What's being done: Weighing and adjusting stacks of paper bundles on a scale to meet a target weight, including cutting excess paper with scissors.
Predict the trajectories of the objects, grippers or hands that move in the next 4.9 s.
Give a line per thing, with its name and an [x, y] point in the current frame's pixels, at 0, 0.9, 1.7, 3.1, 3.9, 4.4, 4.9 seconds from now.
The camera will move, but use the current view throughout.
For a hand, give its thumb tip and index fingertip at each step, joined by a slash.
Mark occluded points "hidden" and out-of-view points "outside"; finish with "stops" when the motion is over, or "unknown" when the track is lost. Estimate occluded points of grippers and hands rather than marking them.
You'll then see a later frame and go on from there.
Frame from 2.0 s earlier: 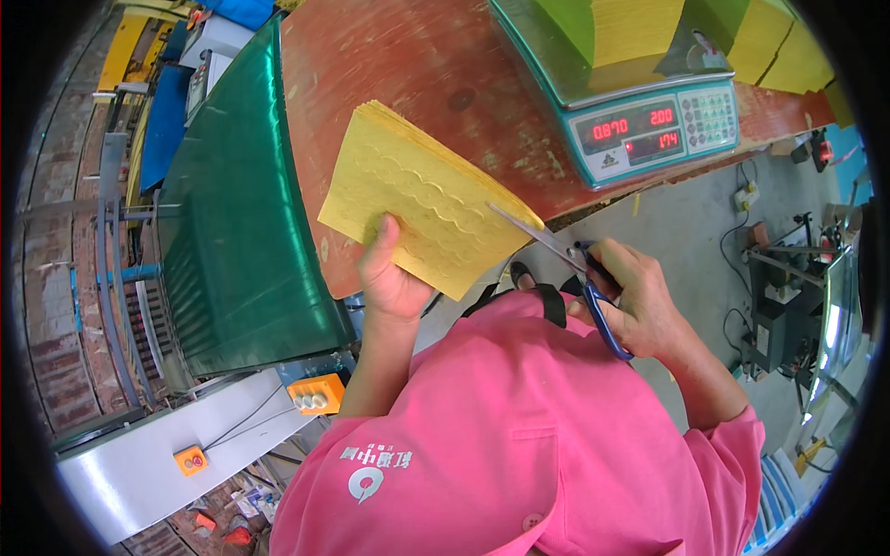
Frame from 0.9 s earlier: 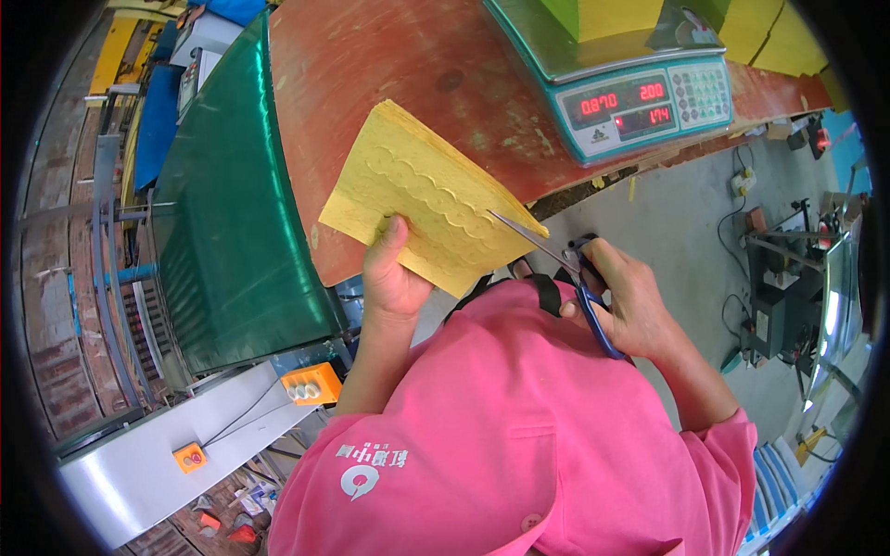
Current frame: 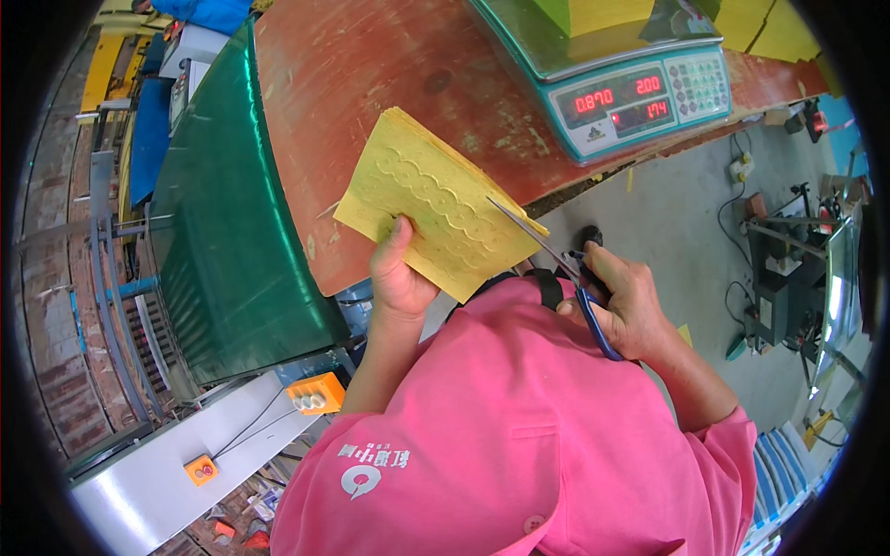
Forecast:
blue-handled scissors: [574, 275] [578, 273] [576, 266] [566, 263] [581, 255] [582, 250] [580, 260]
thin bundle of yellow paper: [437, 204] [447, 210] [454, 209] [458, 253] [473, 239] [485, 241] [486, 247]
left hand: [396, 221]/[413, 182] [409, 227]/[425, 185] [416, 226]/[435, 192] [412, 237]/[435, 222] [431, 218]/[455, 206] [443, 217]/[461, 205] [448, 223]/[465, 213]
right hand: [556, 312]/[597, 289] [561, 311]/[593, 276] [559, 302]/[605, 283] [574, 298]/[602, 257] [585, 294]/[623, 263] [585, 289]/[617, 254] [575, 300]/[613, 263]

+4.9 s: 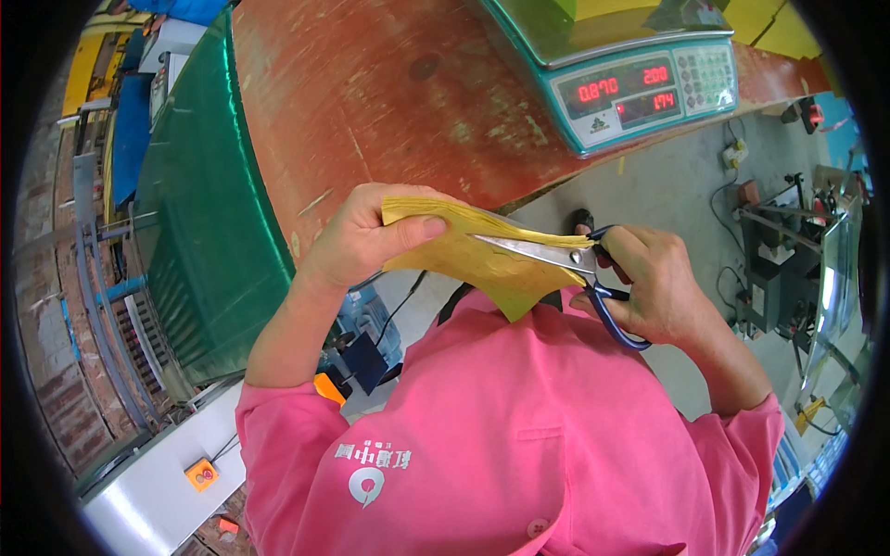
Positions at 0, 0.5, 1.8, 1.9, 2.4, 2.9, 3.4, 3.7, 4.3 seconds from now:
blue-handled scissors: [583, 261] [593, 256] [584, 258] [579, 256] [573, 248] [581, 255] [574, 246] stops
thin bundle of yellow paper: [484, 250] [498, 248] [506, 244] [506, 243] [496, 231] [505, 238] [499, 229] [492, 228] [500, 234]
left hand: [442, 226]/[460, 212] [461, 223]/[477, 212] [476, 219]/[495, 208] [476, 220]/[493, 207] [468, 223]/[480, 206] [489, 226]/[505, 211] [470, 207]/[487, 201] [461, 208]/[479, 200] [472, 211]/[487, 205]
right hand: [577, 304]/[617, 265] [591, 290]/[629, 262] [603, 262]/[620, 246] [596, 267]/[610, 243] [592, 259]/[608, 236] [600, 269]/[615, 246] [594, 262]/[607, 238] [580, 260]/[593, 232] [583, 263]/[596, 238]

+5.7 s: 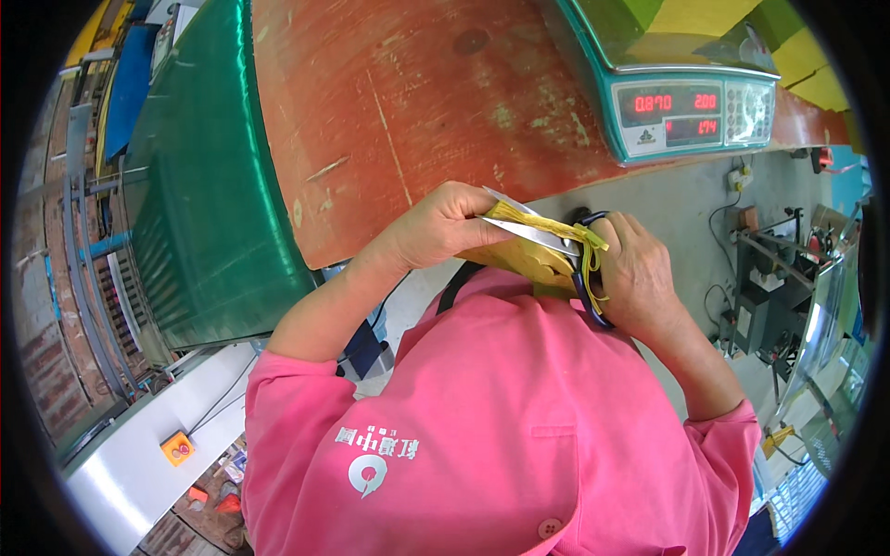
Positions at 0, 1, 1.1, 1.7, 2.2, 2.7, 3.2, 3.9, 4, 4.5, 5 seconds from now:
blue-handled scissors: [573, 252] [576, 257] [575, 259] [612, 270] [608, 255] [552, 183] [483, 160] stops
thin bundle of yellow paper: [520, 247] [534, 261] [535, 262] [483, 288] [360, 190] [312, 187] [338, 229] [703, 105] [733, 90] hidden hidden
left hand: [510, 237]/[527, 225] [520, 257]/[532, 243] [522, 260]/[535, 246] [433, 293]/[453, 284] [312, 220]/[323, 193] [245, 215]/[256, 187] [273, 228]/[292, 200] [510, 24]/[539, 3] [574, 18]/outside unknown
right hand: [586, 264]/[598, 238] [594, 265]/[605, 251] [595, 271]/[604, 256] [617, 300]/[621, 280] [596, 279]/[623, 272] [556, 226]/[580, 203] [440, 219]/[422, 127] [733, 188]/[724, 127] [766, 171]/[763, 123] unknown

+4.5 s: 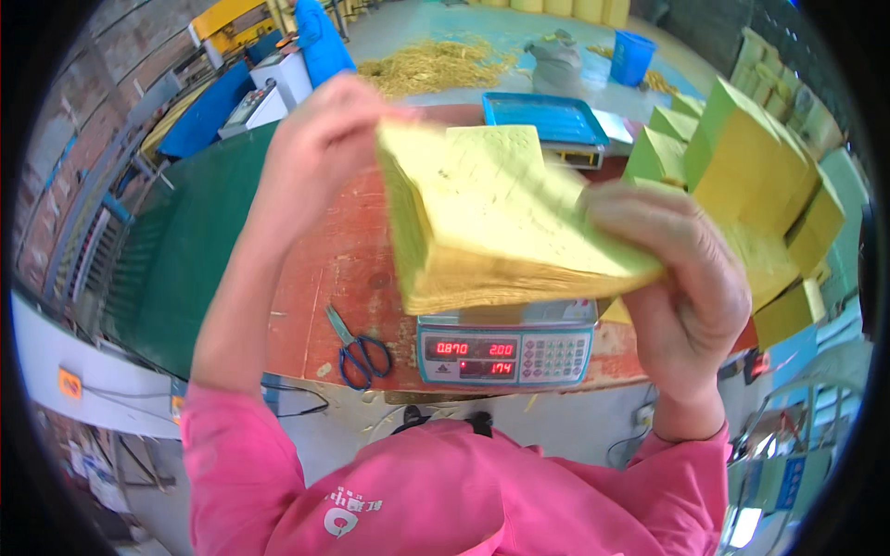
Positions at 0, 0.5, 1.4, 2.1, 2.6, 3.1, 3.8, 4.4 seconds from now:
thin bundle of yellow paper: [501, 222] [501, 159] [501, 173] [502, 171] hidden hidden hidden hidden
left hand: [385, 137]/[403, 120] [474, 109]/[488, 111] [459, 127]/[470, 122] [435, 130]/[446, 119] [466, 189]/[458, 151] [461, 189]/[463, 157] [432, 126]/[440, 97] [537, 156]/[543, 120]
right hand: [622, 252]/[610, 213] [560, 209]/[541, 175] [571, 219]/[566, 202] [548, 162]/[547, 127] [477, 147]/[480, 112] [483, 162]/[488, 132] [506, 143]/[509, 116] [591, 350]/[587, 341]

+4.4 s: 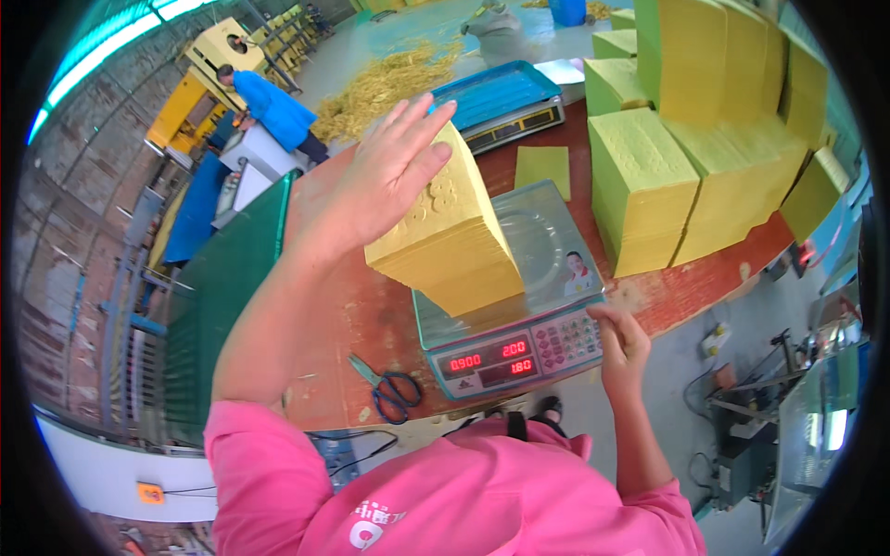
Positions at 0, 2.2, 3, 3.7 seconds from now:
tall stack of yellow paper: [445, 234] [445, 234] [439, 219] [451, 269]
left hand: [445, 154]/[447, 111] [282, 313]/[290, 290] [386, 168]/[406, 177] [403, 216]/[429, 227]
right hand: [606, 320]/[598, 312] [551, 400]/[540, 393] [484, 182]/[474, 185] [529, 345]/[509, 345]

